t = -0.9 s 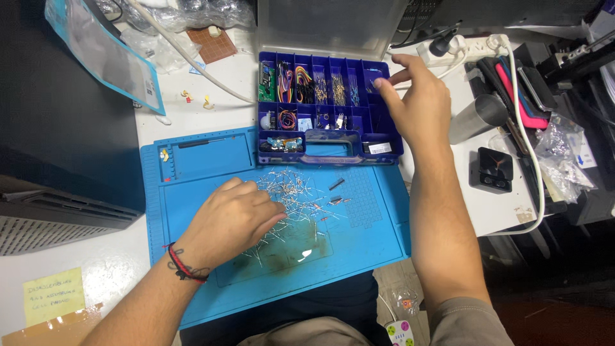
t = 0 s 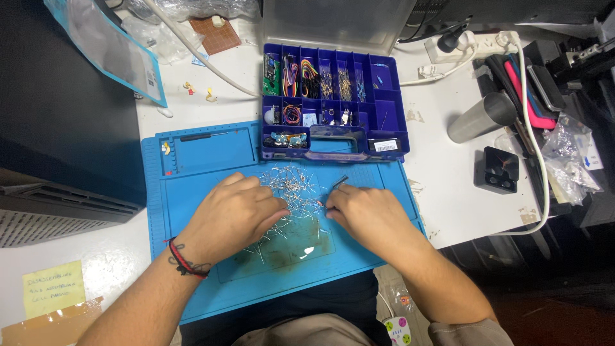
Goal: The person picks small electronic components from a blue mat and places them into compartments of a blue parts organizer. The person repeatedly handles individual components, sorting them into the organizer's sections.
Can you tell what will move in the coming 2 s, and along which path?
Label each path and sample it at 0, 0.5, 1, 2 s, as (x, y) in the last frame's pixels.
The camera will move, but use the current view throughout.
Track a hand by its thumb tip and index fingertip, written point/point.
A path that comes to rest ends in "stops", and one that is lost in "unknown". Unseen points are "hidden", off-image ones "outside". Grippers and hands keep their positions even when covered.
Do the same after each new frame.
right hand: (334, 214)/(334, 210) (335, 209)/(335, 208) (347, 216)/(345, 209) (338, 220)/(347, 206)

